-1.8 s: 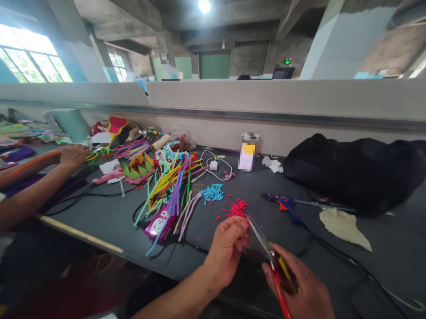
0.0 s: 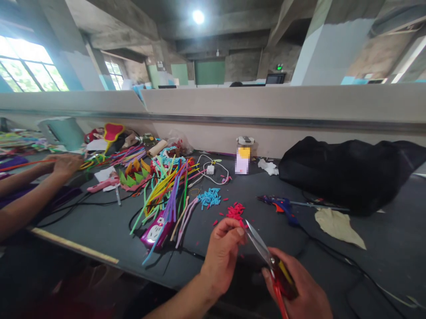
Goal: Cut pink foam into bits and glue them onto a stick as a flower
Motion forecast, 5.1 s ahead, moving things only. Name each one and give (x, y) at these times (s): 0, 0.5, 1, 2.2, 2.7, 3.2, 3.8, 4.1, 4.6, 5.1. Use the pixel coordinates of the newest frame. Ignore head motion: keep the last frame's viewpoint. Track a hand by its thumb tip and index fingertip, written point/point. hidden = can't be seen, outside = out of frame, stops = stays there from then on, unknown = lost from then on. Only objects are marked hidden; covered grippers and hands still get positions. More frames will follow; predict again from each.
red and yellow handled scissors: (273, 266) (272, 268) (272, 270) (294, 278) (296, 268) (278, 271) (273, 271) stops
left hand: (244, 231)/(240, 231) (246, 235)/(243, 234) (246, 235)/(243, 236) (268, 285)/(270, 284) (273, 277)/(272, 281) (244, 233)/(242, 236) stops
right hand: (269, 271)/(270, 252) (269, 273)/(266, 256) (270, 274)/(264, 259) (285, 277)/(283, 259) (282, 270)/(286, 254) (271, 273)/(274, 256) (268, 275)/(270, 259) stops

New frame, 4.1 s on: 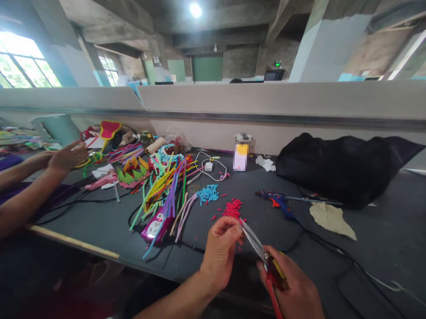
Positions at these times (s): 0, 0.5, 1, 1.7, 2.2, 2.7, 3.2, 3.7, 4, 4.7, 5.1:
red and yellow handled scissors: (268, 262) (269, 262) (268, 262) (269, 264) (269, 266) (291, 260) (286, 261) (290, 265) (290, 264) (271, 261) (268, 261)
small pink foam strip: (241, 226) (241, 224) (241, 224) (242, 225) (243, 228) (270, 263) (270, 266) (270, 270) (262, 255) (244, 223) (244, 225)
left hand: (243, 227)/(240, 231) (243, 228)/(240, 231) (242, 227)/(239, 230) (244, 230)/(241, 233) (244, 231)/(241, 233) (265, 268)/(268, 273) (264, 268)/(269, 272) (269, 268)/(268, 272) (268, 274)/(269, 276) (244, 227)/(240, 229) (245, 228)/(242, 231)
right hand: (263, 264)/(264, 251) (265, 268)/(266, 253) (265, 266)/(266, 251) (265, 270)/(266, 253) (266, 269)/(265, 254) (277, 265)/(280, 250) (278, 262)/(277, 248) (280, 267)/(279, 251) (278, 266)/(278, 250) (268, 264)/(269, 250) (273, 265)/(268, 251)

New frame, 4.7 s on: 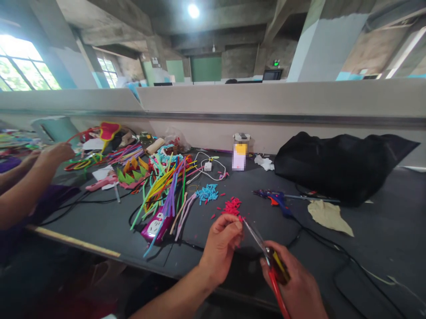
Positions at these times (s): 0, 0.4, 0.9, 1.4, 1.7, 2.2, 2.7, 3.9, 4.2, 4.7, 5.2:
red and yellow handled scissors: (269, 257) (266, 257) (266, 258) (268, 259) (268, 256) (277, 254) (285, 256) (275, 256) (266, 255) (265, 258) (265, 259)
left hand: (242, 224)/(238, 226) (243, 225)/(240, 228) (244, 227)/(242, 229) (244, 228)/(242, 230) (244, 227)/(240, 230) (243, 226)/(241, 228) (262, 265)/(269, 270) (245, 229)/(242, 231) (242, 225)/(239, 228) stops
right hand: (266, 260)/(267, 246) (270, 261)/(266, 248) (270, 265)/(264, 250) (271, 263)/(265, 250) (272, 261)/(267, 248) (277, 260)/(276, 246) (276, 259)/(276, 245) (269, 259)/(272, 245) (265, 261)/(264, 247) (264, 263)/(263, 249) (264, 264)/(262, 250)

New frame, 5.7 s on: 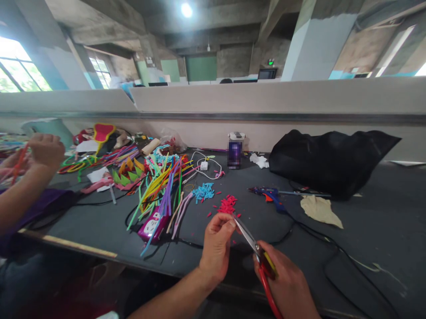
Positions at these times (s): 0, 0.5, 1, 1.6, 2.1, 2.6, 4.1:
red and yellow handled scissors: (260, 253) (264, 250) (294, 250) (290, 248) (287, 246) stops
left hand: (235, 222)/(233, 225) (236, 222)/(234, 225) (224, 219)/(227, 221) (223, 220)/(225, 221) (226, 224)/(230, 224) stops
right hand: (259, 259)/(257, 245) (264, 256)/(261, 243) (298, 262)/(292, 241) (301, 242)/(292, 227) (244, 182)/(237, 176) (235, 182)/(233, 177) (239, 175)/(237, 169)

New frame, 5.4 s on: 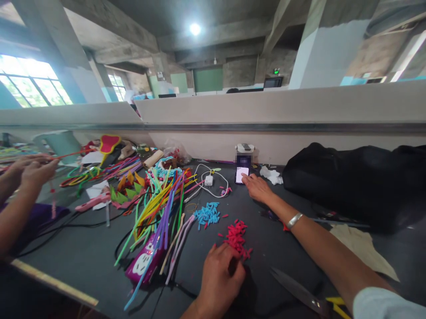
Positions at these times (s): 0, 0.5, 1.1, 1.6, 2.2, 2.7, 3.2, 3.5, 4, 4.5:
red and yellow handled scissors: (321, 307) (321, 307) (321, 307) (321, 307) (323, 308) (326, 304) (352, 310) (366, 301) (393, 296) hidden
left hand: (235, 263)/(241, 266) (235, 262)/(241, 266) (234, 261)/(240, 265) (233, 259)/(239, 264) (235, 255)/(239, 259) (228, 244)/(233, 247) (231, 251)/(229, 233) (243, 258)/(229, 223) (250, 231)/(244, 216) (239, 235)/(239, 229)
right hand: (243, 189)/(242, 182) (243, 189)/(241, 182) (243, 188)/(241, 181) (254, 199)/(245, 194) (334, 314)/(320, 283) outside/(334, 297) outside/(352, 296) outside/(369, 289) (404, 313)/(398, 291) unknown

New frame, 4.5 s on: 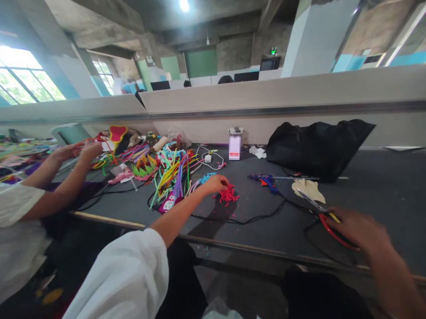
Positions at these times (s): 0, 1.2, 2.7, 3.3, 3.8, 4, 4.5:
pile of pink foam bits: (228, 194) (229, 188) (229, 184) (229, 183) (232, 185) (228, 183) (228, 183)
left hand: (229, 189)/(229, 186) (221, 192)/(226, 181) (227, 201)/(229, 202) (228, 203)/(231, 204) (226, 185)/(230, 183) (215, 187)/(219, 186) (205, 205)/(209, 203)

